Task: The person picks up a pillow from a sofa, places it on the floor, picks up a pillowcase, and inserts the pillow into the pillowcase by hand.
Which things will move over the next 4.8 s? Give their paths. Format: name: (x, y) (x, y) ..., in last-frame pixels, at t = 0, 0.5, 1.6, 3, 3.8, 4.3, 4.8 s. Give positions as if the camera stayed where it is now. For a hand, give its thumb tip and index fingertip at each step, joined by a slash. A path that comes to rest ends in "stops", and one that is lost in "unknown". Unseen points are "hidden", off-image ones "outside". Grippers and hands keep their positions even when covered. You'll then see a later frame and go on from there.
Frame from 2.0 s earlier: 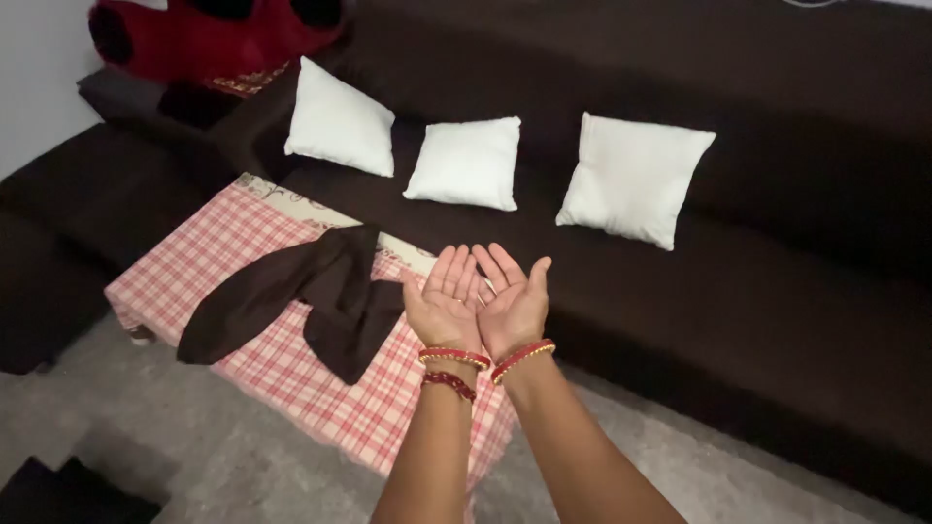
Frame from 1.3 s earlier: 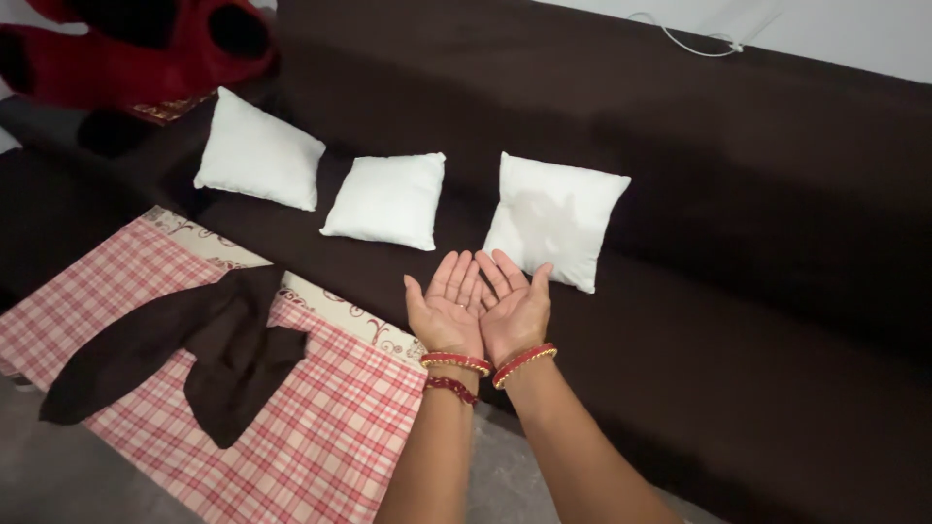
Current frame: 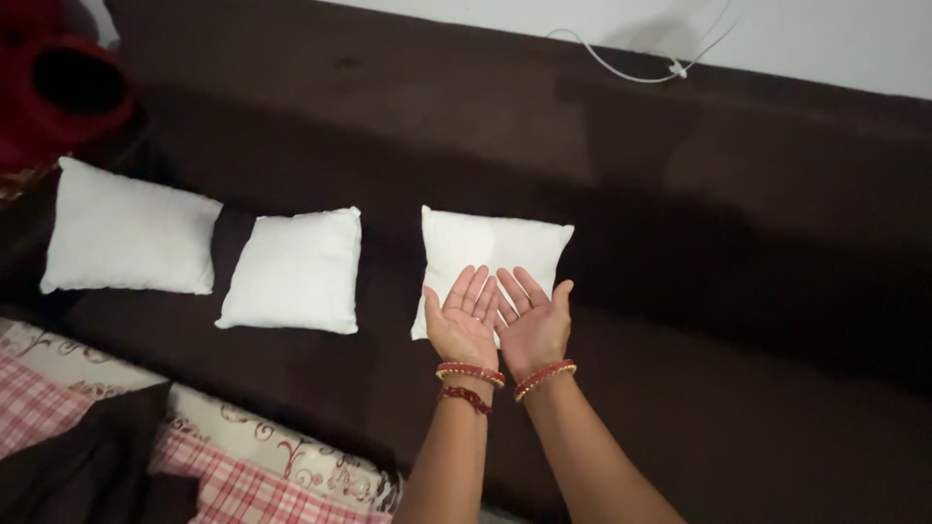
white square pillow: (491, 269) (491, 269) (491, 269) (523, 298) (520, 324) (507, 277) (512, 271)
left hand: (424, 289)/(473, 267) (469, 255)/(510, 235) (498, 232)/(523, 222) (506, 276)/(455, 278) (463, 294)/(451, 325) (449, 247)/(434, 271) (446, 242)/(427, 266)
right hand: (572, 281)/(514, 270) (607, 237)/(550, 234) (617, 213)/(572, 220) (565, 266)/(597, 272) (566, 276)/(586, 282) (562, 206)/(574, 218) (576, 181)/(592, 195)

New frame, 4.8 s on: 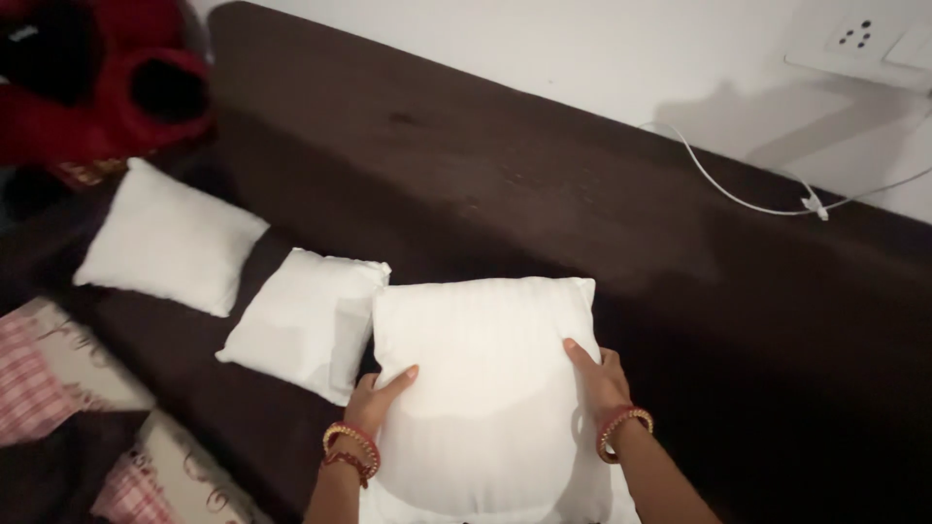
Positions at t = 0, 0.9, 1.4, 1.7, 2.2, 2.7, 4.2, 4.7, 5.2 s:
white square pillow: (488, 408) (431, 473) (386, 517) outside outside outside outside outside outside
left hand: (413, 371)/(395, 381) (332, 469)/(301, 464) outside outside outside outside unknown
right hand: (568, 342)/(591, 354) (510, 386)/(528, 381) (454, 408)/(476, 396) (390, 444)/(417, 424) outside outside outside outside outside

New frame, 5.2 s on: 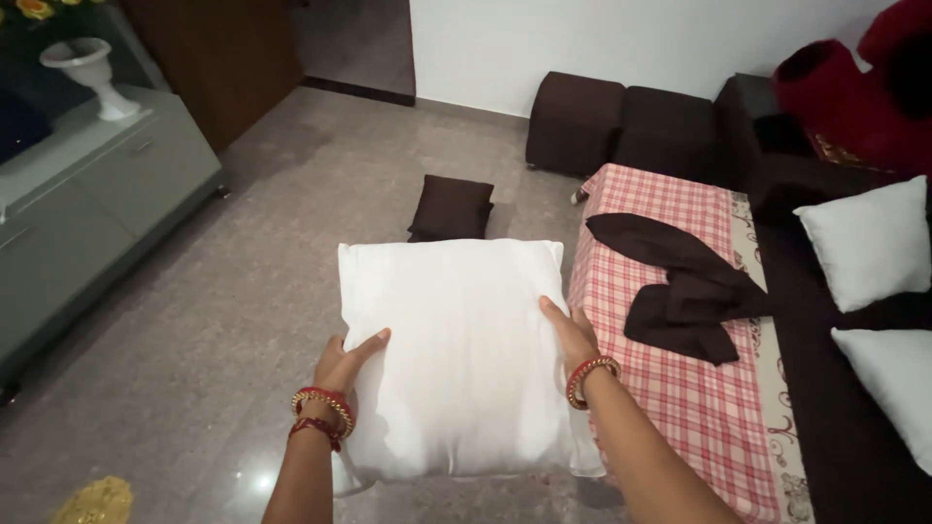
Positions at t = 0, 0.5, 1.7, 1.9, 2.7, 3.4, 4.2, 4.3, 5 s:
white square pillow: (459, 360) (425, 338) (400, 239) (388, 223) (374, 198) (414, 177) (438, 197) (438, 201) (425, 264)
left hand: (386, 335)/(366, 336) (359, 311)/(340, 311) (347, 224)/(332, 230) (336, 206)/(326, 216) (334, 180)/(324, 192) (375, 169)/(369, 172) (401, 192)/(391, 196) (402, 196)/(394, 200) (392, 255)/(386, 256)
right hand: (541, 300)/(558, 305) (514, 287)/(533, 296) (474, 204)/(481, 217) (464, 193)/(474, 208) (448, 182)/(465, 195) (477, 175)/(492, 175) (489, 200)/(515, 195) (488, 203)/(513, 195) (472, 266)/(492, 255)

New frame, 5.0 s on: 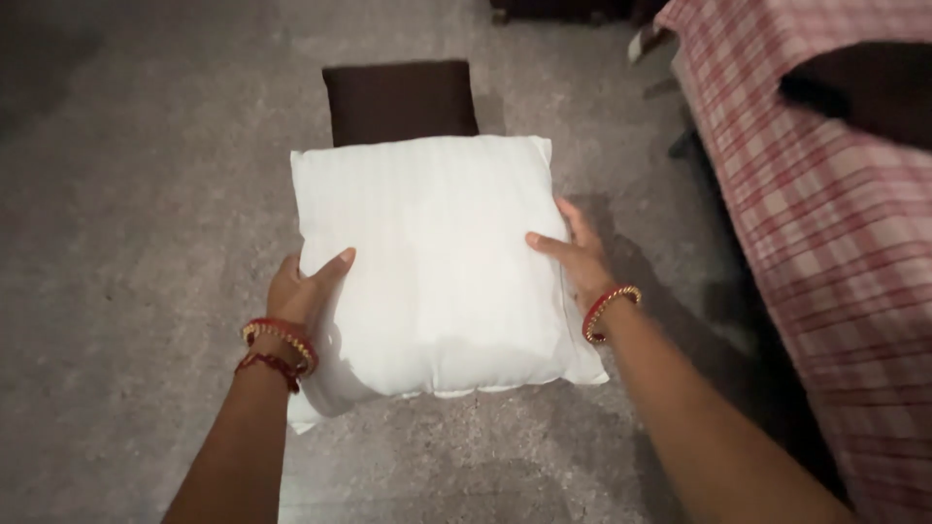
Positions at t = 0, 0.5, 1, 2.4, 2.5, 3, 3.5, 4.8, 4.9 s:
white square pillow: (434, 268) (436, 341) (435, 346) (437, 329) stops
left hand: (349, 255)/(331, 249) (361, 311)/(342, 303) (365, 314)/(346, 298) (454, 297)/(438, 262) (444, 297)/(423, 265) (427, 293)/(409, 260) (445, 335)/(425, 299) (426, 296)/(395, 272) (440, 299)/(417, 269)
right hand: (527, 239)/(550, 198) (520, 299)/(540, 258) (511, 303)/(529, 265) (463, 293)/(475, 263) (472, 295)/(490, 265) (466, 308)/(476, 275) (459, 346)/(480, 303) (501, 300)/(528, 273) (487, 308)/(508, 274)

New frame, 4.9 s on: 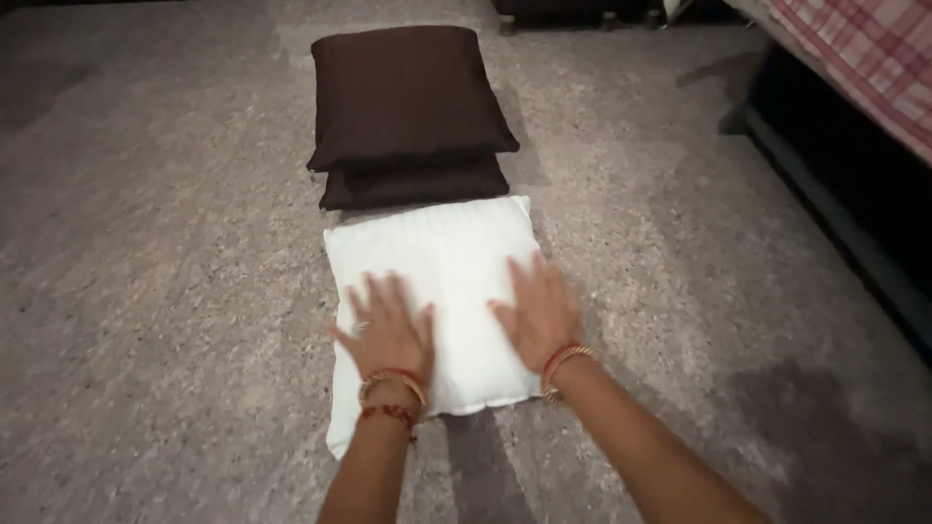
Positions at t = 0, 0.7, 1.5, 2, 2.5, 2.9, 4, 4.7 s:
left hand: (428, 306)/(392, 272) (452, 374)/(442, 322) (421, 311)/(394, 279) (399, 193)/(434, 199) (349, 157)/(437, 138) (360, 114)/(455, 90) outside outside
right hand: (492, 310)/(510, 263) (459, 369)/(449, 321) (485, 306)/(495, 267) (514, 192)/(472, 212) (568, 132)/(484, 139) (614, 88)/(505, 93) outside outside

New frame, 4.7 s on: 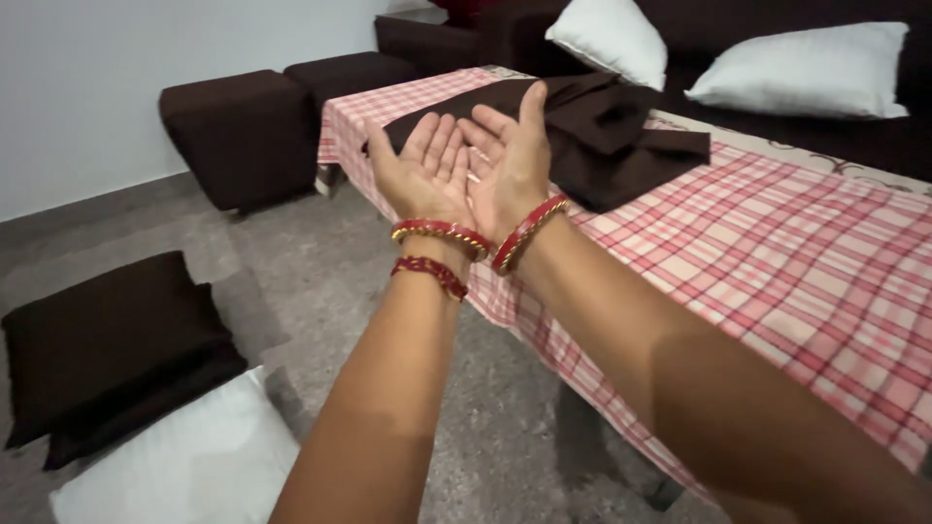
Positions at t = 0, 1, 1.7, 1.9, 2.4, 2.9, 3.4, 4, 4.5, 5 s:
dark brown pillowcase: (623, 166) (623, 166) (605, 165) (598, 151) (605, 125) (602, 137) (518, 148) (393, 152) (241, 257) (137, 371)
left hand: (363, 126)/(435, 116) (535, 107)/(556, 131) (573, 163)/(572, 163) (565, 116)/(563, 113) (532, 89)/(532, 83) (590, 150)/(562, 117) (468, 97)/(454, 89) (375, 97)/(325, 74) (162, 131)/(126, 106) outside
right hand: (547, 90)/(475, 113) (634, 101)/(601, 129) (597, 207)/(593, 177) (599, 194)/(607, 167) (662, 96)/(650, 89) (615, 73)/(613, 72) (541, 157)/(547, 120) (453, 109)/(438, 82) (320, 144)/(308, 120) (258, 238)/(250, 196)

